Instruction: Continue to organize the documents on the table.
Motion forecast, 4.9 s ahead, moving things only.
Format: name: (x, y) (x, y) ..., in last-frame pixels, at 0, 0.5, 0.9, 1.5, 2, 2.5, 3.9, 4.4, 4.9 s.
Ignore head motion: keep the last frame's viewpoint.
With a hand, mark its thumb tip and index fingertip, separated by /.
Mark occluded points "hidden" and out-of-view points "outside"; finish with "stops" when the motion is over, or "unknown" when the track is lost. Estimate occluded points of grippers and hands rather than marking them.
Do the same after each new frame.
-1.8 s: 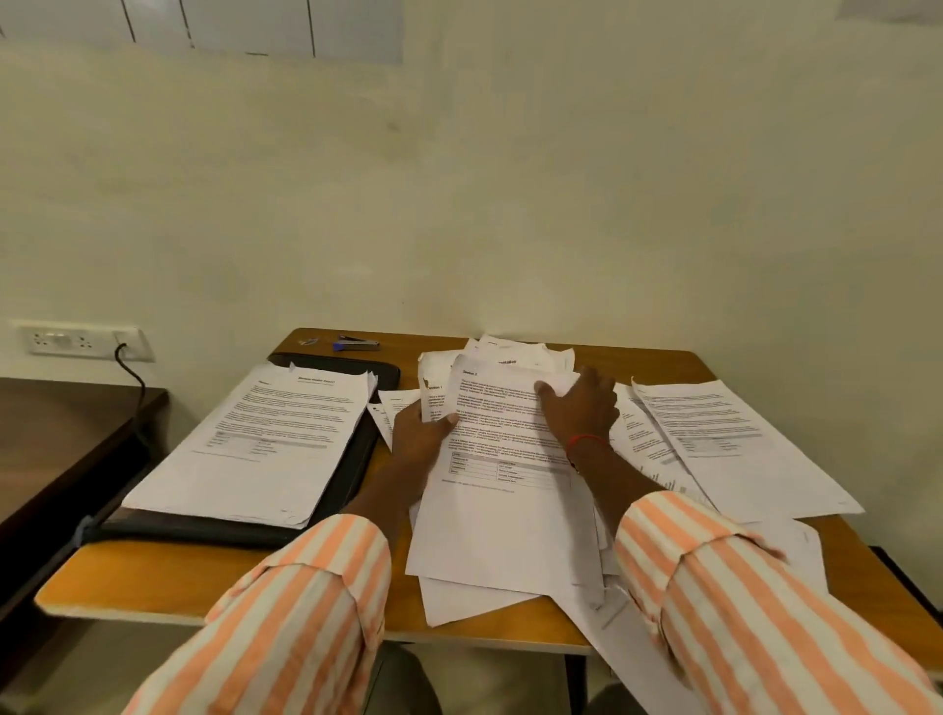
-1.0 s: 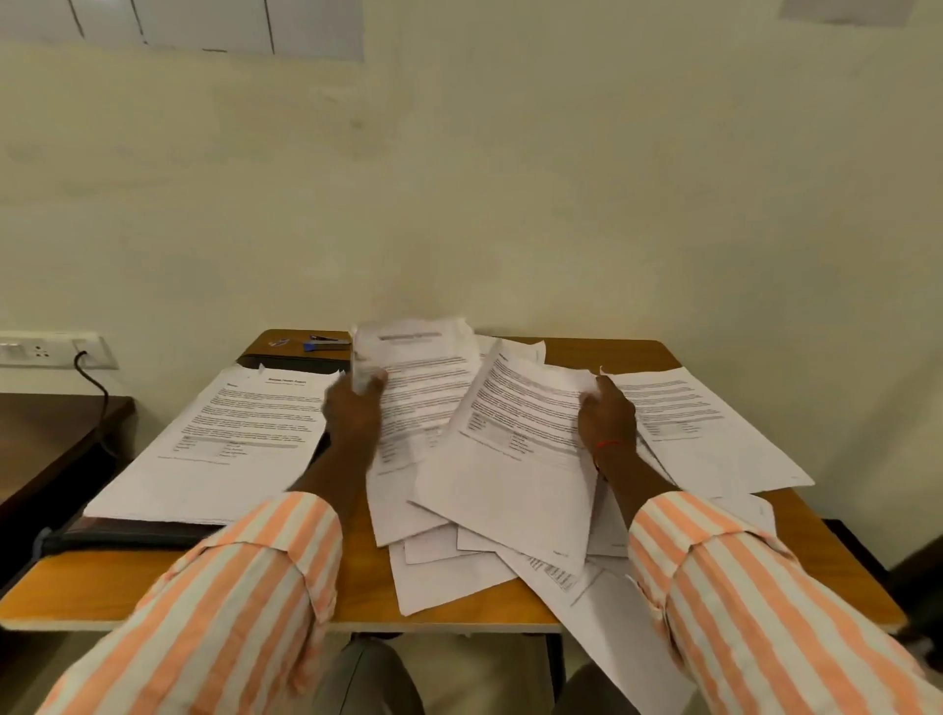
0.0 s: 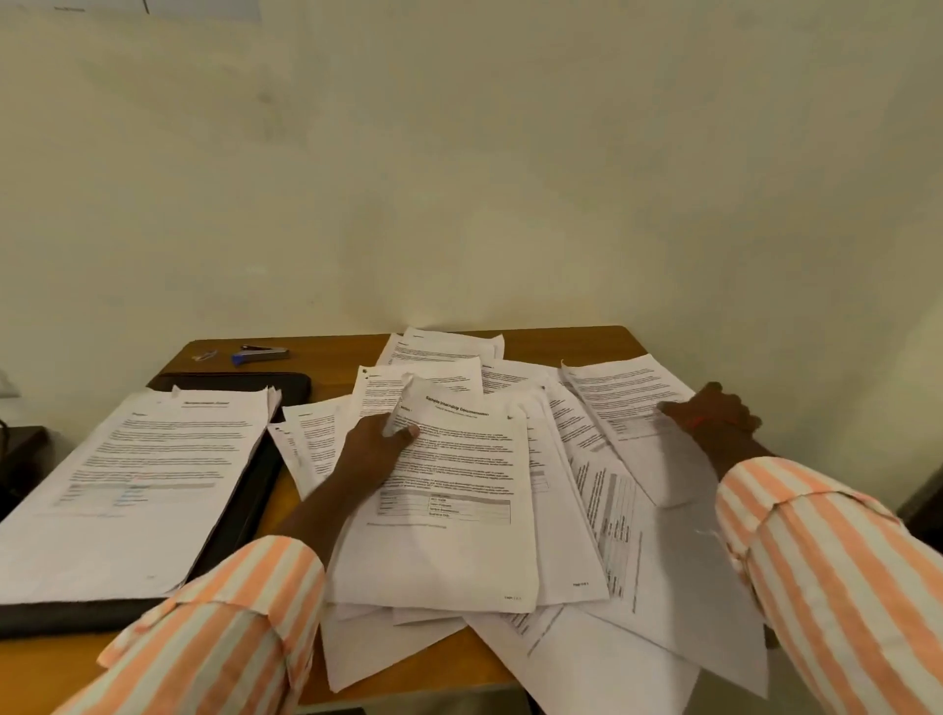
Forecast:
printed document stack with title page: (442, 498) (447, 488) (450, 464) (412, 496) (409, 503) (371, 444) (433, 357) (406, 420) (404, 432)
printed paper sheet: (560, 509) (560, 509) (560, 509) (560, 509) (560, 509) (560, 509) (560, 509) (516, 493) (520, 487)
printed paper sheet: (644, 425) (604, 413) (609, 339) (565, 381) (545, 407) (535, 388) hidden hidden hidden
left hand: (417, 423)/(412, 420) (414, 418)/(407, 416) (407, 394)/(399, 398) (367, 429)/(366, 426) (361, 439)/(363, 434) (328, 398)/(321, 395) (378, 364)/(364, 358) (342, 428)/(342, 416) (341, 436)/(338, 425)
right hand: (660, 407)/(708, 404) (667, 411)/(674, 404) (685, 344)/(679, 344) (651, 375)/(644, 376) (627, 398)/(624, 402) (618, 383)/(611, 387) (528, 355)/(505, 370) (515, 459)/(556, 441) (532, 459)/(564, 443)

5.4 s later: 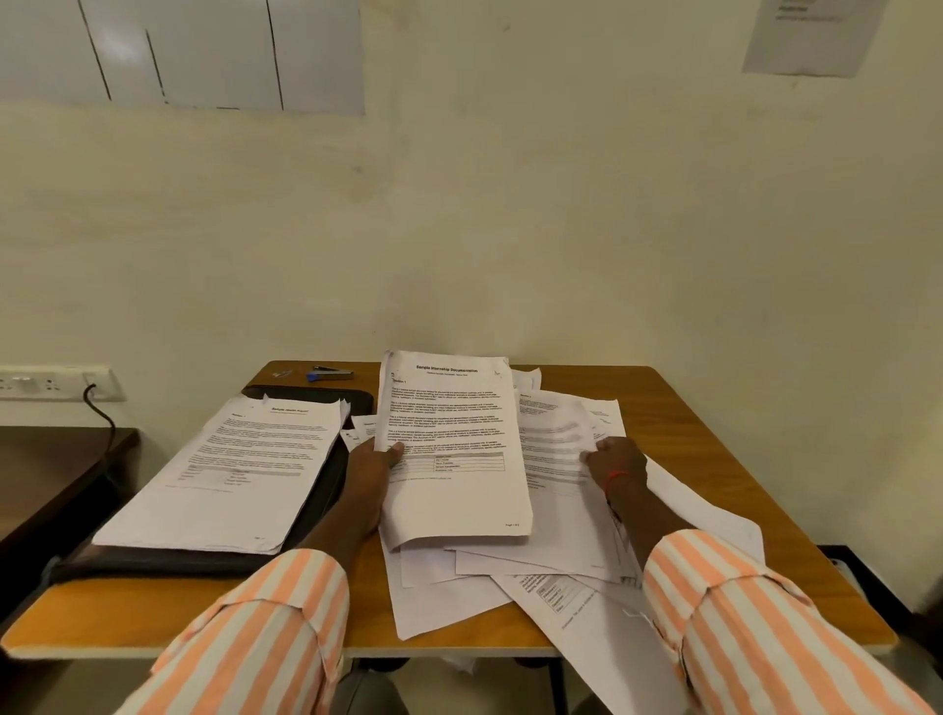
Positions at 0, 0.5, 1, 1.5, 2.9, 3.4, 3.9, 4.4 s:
printed document stack with title page: (452, 447) (459, 461) (475, 449) (480, 365) (441, 464) (436, 454) (436, 452) (467, 427)
printed paper sheet: (557, 494) (571, 432) hidden hidden hidden hidden hidden hidden
printed paper sheet: hidden hidden hidden (461, 493) (519, 455) (556, 415) (547, 422) (489, 530)
left hand: (402, 448)/(404, 439) (408, 454)/(410, 447) (421, 439)/(424, 429) (422, 374)/(419, 350) (399, 465)/(401, 452) (398, 458)/(397, 446) (399, 456)/(399, 442) (425, 431)/(419, 412)
right hand: (584, 454)/(598, 449) (624, 406)/(620, 417) (537, 412)/(530, 417) (531, 356)/(535, 340) (509, 421)/(518, 427) (602, 415)/(596, 418) (582, 416)/(575, 419) (533, 393)/(510, 407)

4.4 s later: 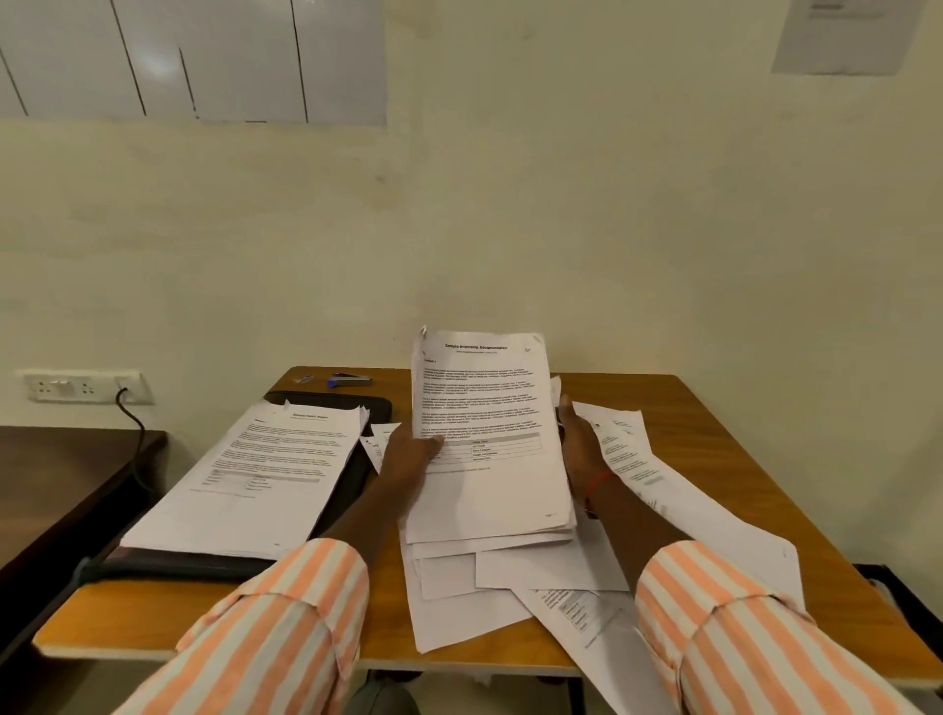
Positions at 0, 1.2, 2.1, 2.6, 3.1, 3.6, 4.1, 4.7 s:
printed document stack with title page: (486, 436) (495, 395) (458, 429) (458, 423) (460, 438) (457, 434) (444, 424) (462, 434)
printed paper sheet: (545, 563) (545, 563) (560, 517) (567, 485) (581, 449) (578, 453) (535, 525) (510, 549)
left hand: (444, 440)/(438, 420) (459, 426)/(449, 413) (422, 454)/(414, 437) (422, 446)/(413, 431) (421, 461)/(417, 443) (422, 460)/(416, 441) (413, 456)/(406, 439) (424, 453)/(421, 434)
right hand: (553, 403)/(529, 417) (524, 435)/(531, 420) (579, 474)/(605, 463) (591, 438)/(595, 437) (614, 434)/(617, 424) (612, 437)/(616, 427) (553, 444)/(558, 463) (590, 458)/(603, 451)

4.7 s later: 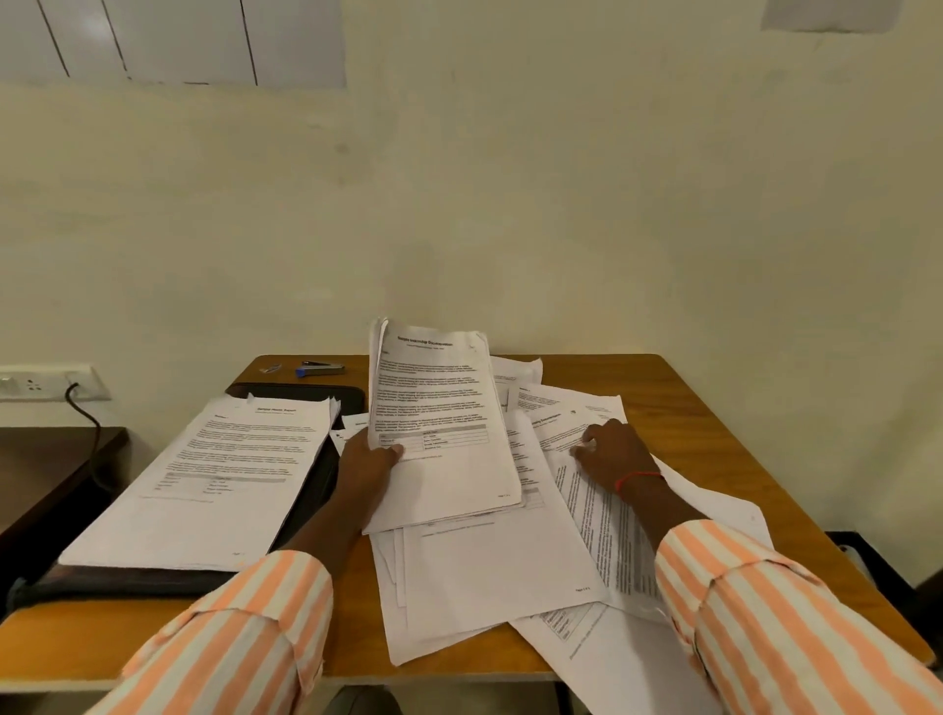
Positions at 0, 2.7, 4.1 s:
printed paper sheet: (516, 370) (473, 365) (493, 284)
left hand: (398, 446)/(394, 426) (379, 444)/(376, 435) (386, 440)/(379, 425)
right hand: (572, 445)/(585, 436) (496, 378)/(514, 363) (573, 275)/(569, 272)

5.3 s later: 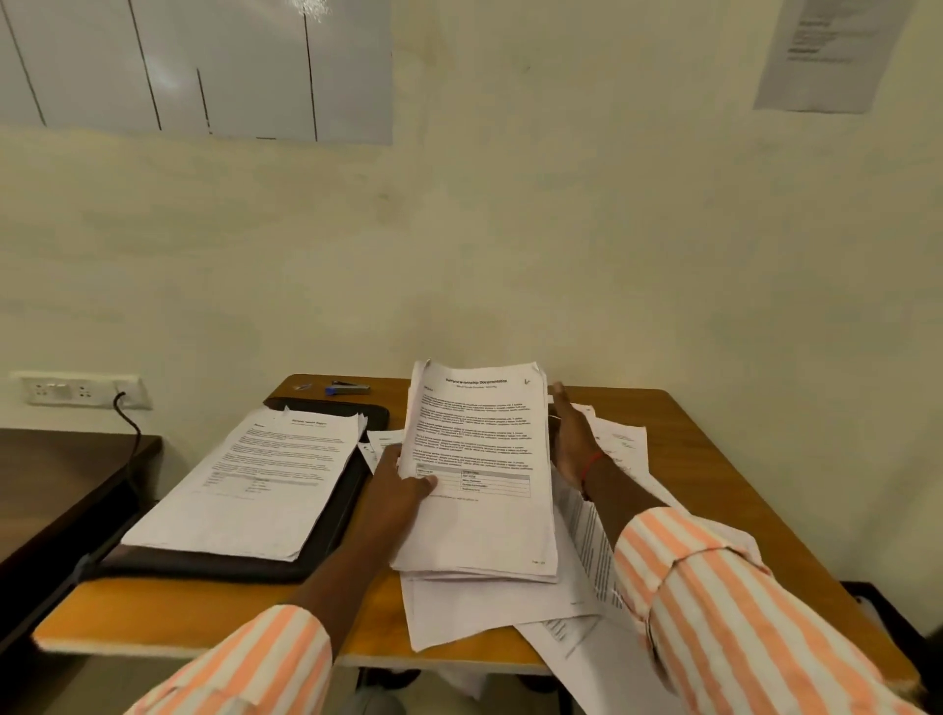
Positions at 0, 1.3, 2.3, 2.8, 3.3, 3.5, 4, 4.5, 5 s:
printed document stack with title page: (477, 472) (486, 415) (467, 492) (471, 503) stops
printed paper sheet: hidden hidden (488, 387) (488, 387) (482, 398) (478, 395) (475, 394) (474, 385) (480, 358)
left hand: (434, 477)/(421, 450) (458, 428)/(436, 419) (419, 442)/(417, 438) (427, 436)/(429, 438) stops
right hand: (545, 387)/(522, 408) (512, 438)/(520, 421) (521, 436)/(511, 447) (525, 409)/(529, 432) (506, 394)/(514, 385) (499, 397)/(515, 389) (509, 390)/(509, 393) (512, 377)/(506, 379) (532, 342)/(518, 338)

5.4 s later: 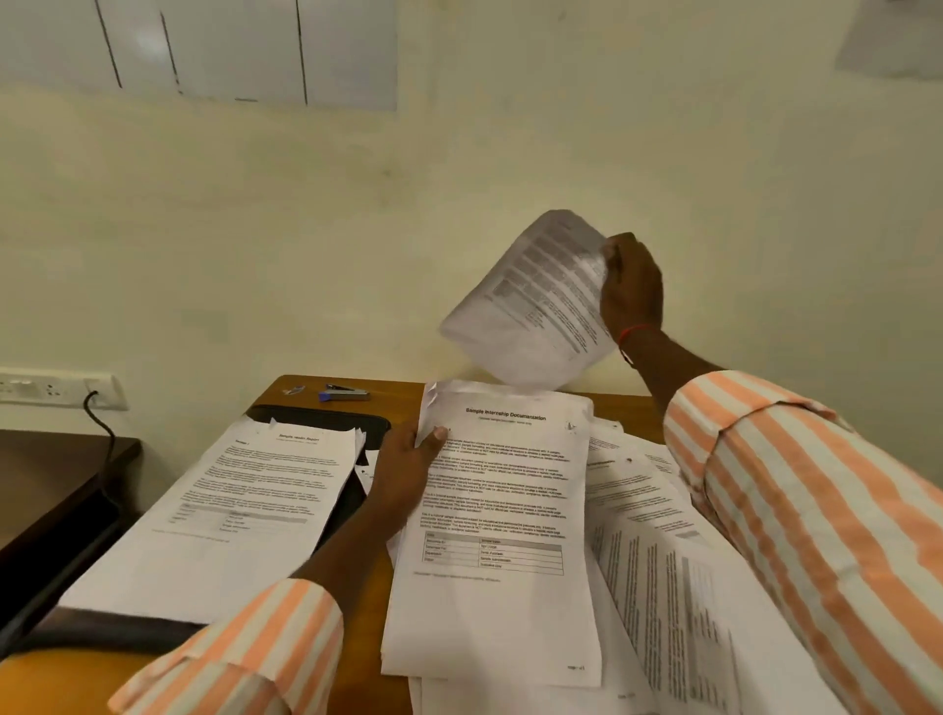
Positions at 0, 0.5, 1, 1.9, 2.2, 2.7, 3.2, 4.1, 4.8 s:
printed document stack with title page: (498, 523) (509, 525) (510, 544) (513, 457) (512, 459) (516, 450) (515, 436) (525, 448) (518, 444)
printed paper sheet: (536, 302) (559, 356) hidden hidden hidden hidden hidden hidden hidden
left hand: (446, 426)/(440, 434) (468, 405)/(466, 397) (448, 430)/(439, 421) (467, 425)/(457, 418) (469, 451)/(452, 438) (473, 483)/(472, 475) (442, 314)/(449, 316) (455, 335)/(452, 353) (469, 484)/(460, 467)
right hand: (623, 263)/(605, 262) (577, 374)/(570, 382) (585, 359)/(572, 403) (548, 438)/(559, 415) (550, 455)/(557, 435) (547, 474)/(552, 454) (546, 463)/(556, 440) (596, 361)/(606, 363) (550, 482)/(564, 453)

